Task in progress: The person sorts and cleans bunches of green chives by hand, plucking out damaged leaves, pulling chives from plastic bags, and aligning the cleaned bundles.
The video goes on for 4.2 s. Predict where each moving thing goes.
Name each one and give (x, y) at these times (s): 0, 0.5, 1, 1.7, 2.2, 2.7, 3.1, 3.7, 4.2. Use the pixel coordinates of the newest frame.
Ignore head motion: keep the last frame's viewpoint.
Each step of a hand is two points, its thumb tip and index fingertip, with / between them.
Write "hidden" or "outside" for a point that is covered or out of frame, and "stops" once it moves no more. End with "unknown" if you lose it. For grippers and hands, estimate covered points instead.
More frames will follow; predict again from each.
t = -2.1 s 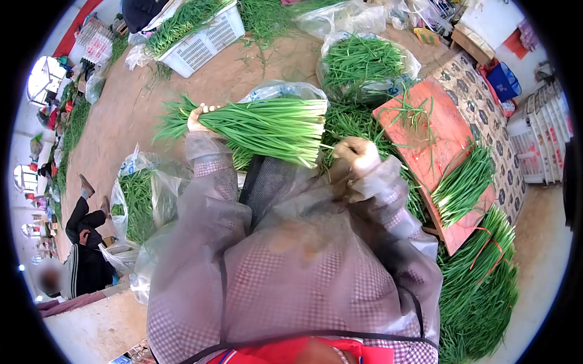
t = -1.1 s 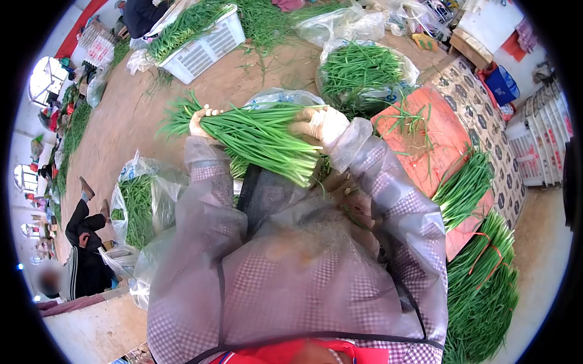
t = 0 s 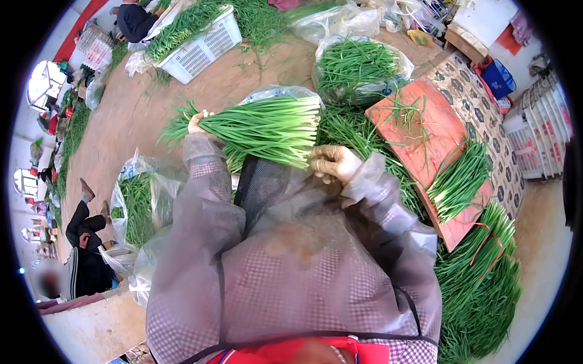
bunch of green chives: (255, 127) (253, 126) (254, 128) (255, 128) (255, 130) (255, 128) (257, 129) (244, 136) (231, 146)
left hand: (199, 114)/(202, 112) (198, 118)/(201, 116) (199, 123)/(203, 121) (201, 128)/(205, 125) (204, 128)/(206, 127) (207, 129)/(209, 129) (206, 130)/(207, 129) (184, 130)/(186, 126) (170, 118)/(170, 110)
right hand: (318, 160)/(312, 154) (306, 155)/(307, 149) (312, 155)/(313, 152) (332, 160)/(334, 154) (315, 154)/(313, 158) (316, 170)/(321, 136) (297, 157)/(297, 149) (378, 137)/(384, 129) (353, 137)/(351, 137)

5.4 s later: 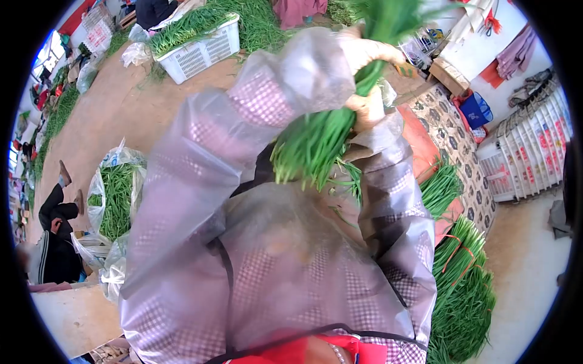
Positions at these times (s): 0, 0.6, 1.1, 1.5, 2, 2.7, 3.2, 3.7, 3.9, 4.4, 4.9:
bunch of green chives: (339, 114) (382, 155) (394, 165) (417, 184) (416, 192) (427, 183) (431, 187) (427, 190) (422, 187) (425, 177) (407, 186)
left hand: (376, 77)/(389, 54) (318, 125)/(320, 132) (321, 150)/(321, 155) (280, 63)/(285, 72) (372, 162)/(371, 161) (390, 168)/(391, 168) (340, 162)/(342, 164) (396, 163)/(413, 163) (401, 168)/(408, 166) (422, 174)/(421, 175) (375, 145)/(375, 155)
right hand: (338, 95)/(339, 66) (419, 133)/(397, 103) (438, 149)/(418, 119) (459, 181)/(447, 149) (459, 190)/(452, 161) (458, 184)/(455, 160) (465, 188)/(462, 167) (464, 183)/(458, 155) (456, 177)/(448, 152) (438, 165)/(434, 152) (438, 179)/(435, 164)

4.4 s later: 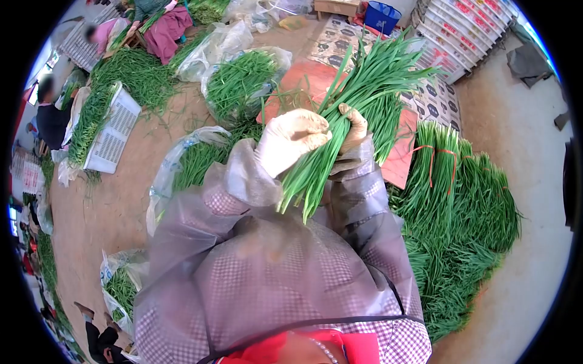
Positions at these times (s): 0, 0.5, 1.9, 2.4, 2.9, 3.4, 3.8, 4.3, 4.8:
bunch of green chives: (339, 127) (334, 140) (364, 130) (379, 132) (363, 133) (354, 135) (353, 136) (336, 135) (327, 138)
left hand: (322, 136)/(324, 135) (213, 179)/(221, 186) (234, 214)/(238, 206) (240, 170)/(244, 160) (295, 150)/(293, 142) (292, 137)/(295, 138) (253, 126)/(263, 111) (281, 167)/(282, 128) (270, 158)/(279, 146)
right hand: (344, 108)/(334, 97) (361, 114)/(351, 102) (399, 111)/(385, 94) (416, 111)/(401, 86) (404, 111)/(384, 83) (386, 113)/(366, 81) (387, 101)/(364, 78) (367, 98)/(336, 75) (357, 101)/(326, 80)

